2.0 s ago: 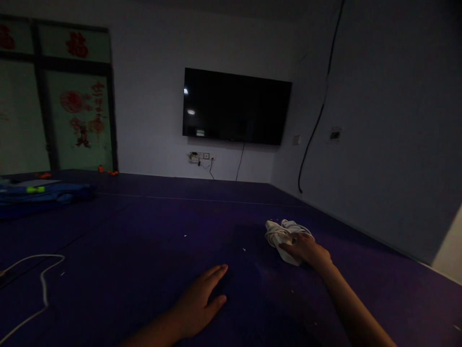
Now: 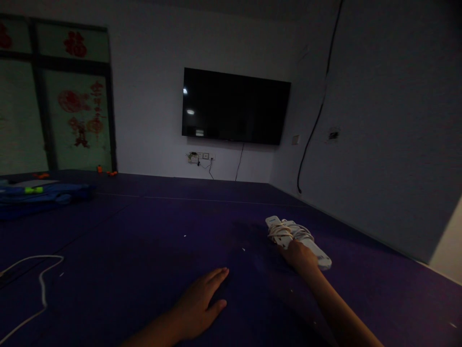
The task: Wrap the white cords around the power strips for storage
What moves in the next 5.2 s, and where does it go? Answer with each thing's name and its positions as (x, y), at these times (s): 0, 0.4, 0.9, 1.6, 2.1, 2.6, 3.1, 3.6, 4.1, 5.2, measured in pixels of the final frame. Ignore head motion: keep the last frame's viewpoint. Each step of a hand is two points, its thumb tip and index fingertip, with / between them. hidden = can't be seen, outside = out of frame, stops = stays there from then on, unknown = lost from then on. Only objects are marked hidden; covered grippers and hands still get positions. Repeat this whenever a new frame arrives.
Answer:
right hand: (281, 247)/(291, 250) (279, 246)/(292, 246) (280, 239)/(293, 243) (214, 290)/(212, 285) (214, 279)/(209, 280) (213, 281)/(211, 283) (215, 280)/(210, 286) (214, 282)/(211, 288) (218, 284)/(214, 288) (221, 290)/(211, 286)

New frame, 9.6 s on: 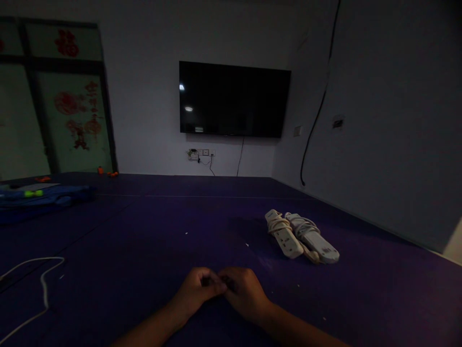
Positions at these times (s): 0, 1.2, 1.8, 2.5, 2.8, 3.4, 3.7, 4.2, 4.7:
left hand: (227, 284)/(220, 289) (222, 270)/(220, 290) (225, 278)/(220, 291) (228, 289)/(219, 291) (230, 294)/(224, 286) stops
right hand: (222, 288)/(216, 286) (219, 284)/(217, 291) (221, 286)/(217, 288) (223, 289)/(216, 287) (220, 284)/(215, 284) (217, 281)/(216, 287) stops

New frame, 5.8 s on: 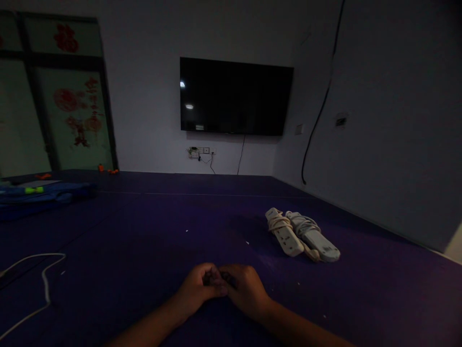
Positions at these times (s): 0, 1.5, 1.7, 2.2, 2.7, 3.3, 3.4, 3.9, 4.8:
left hand: (229, 295)/(217, 286) (229, 294)/(213, 282) (229, 293)/(213, 284) (229, 292)/(215, 282) (230, 288)/(223, 280) (230, 291)/(226, 282) (229, 290)/(225, 284) stops

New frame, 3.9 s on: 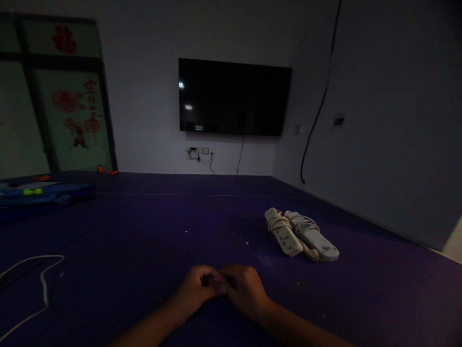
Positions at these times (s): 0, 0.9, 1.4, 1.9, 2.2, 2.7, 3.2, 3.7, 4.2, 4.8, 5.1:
left hand: (229, 293)/(223, 287) (229, 296)/(222, 286) (229, 291)/(220, 287) (223, 274)/(212, 285) (226, 280)/(213, 286) (225, 277)/(213, 286) (227, 280)/(213, 287) (228, 288)/(213, 287) (227, 284)/(214, 288) (227, 283)/(214, 289) (228, 296)/(212, 291)
right hand: (220, 280)/(217, 284) (218, 282)/(218, 285) (224, 286)/(217, 288) (212, 294)/(214, 288) (211, 297)/(215, 289) (211, 295)/(216, 290) (212, 295)/(217, 290) (213, 291)/(217, 291) (211, 297)/(218, 292) (210, 298)/(216, 291) (212, 294)/(217, 290)

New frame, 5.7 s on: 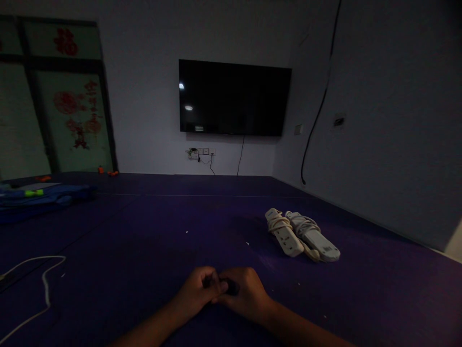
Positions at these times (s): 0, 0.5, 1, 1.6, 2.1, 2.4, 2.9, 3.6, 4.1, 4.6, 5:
white power strip with wrapped cord: (284, 232) (279, 225) (283, 230) (278, 222) (242, 221) (216, 233) (203, 261) (207, 266) (212, 268) (214, 267) (221, 265)
left hand: (228, 283)/(215, 292) (225, 277)/(220, 283) (214, 266)/(218, 272) (216, 269)/(219, 274) (226, 287)/(212, 243) (202, 253)/(210, 251) (183, 245)/(188, 258) (197, 254)/(197, 265) (204, 263)/(206, 258) (202, 273)/(204, 253) (228, 292)/(205, 241)
right hand: (211, 302)/(217, 291) (275, 226)/(278, 216) (280, 233)/(292, 227) (281, 231)/(286, 219) (247, 237)/(254, 218) (225, 243)/(225, 227) (218, 263)/(225, 247) (212, 273)/(214, 251) (222, 271)/(213, 262) (235, 251)/(231, 250) (258, 235)/(253, 234)

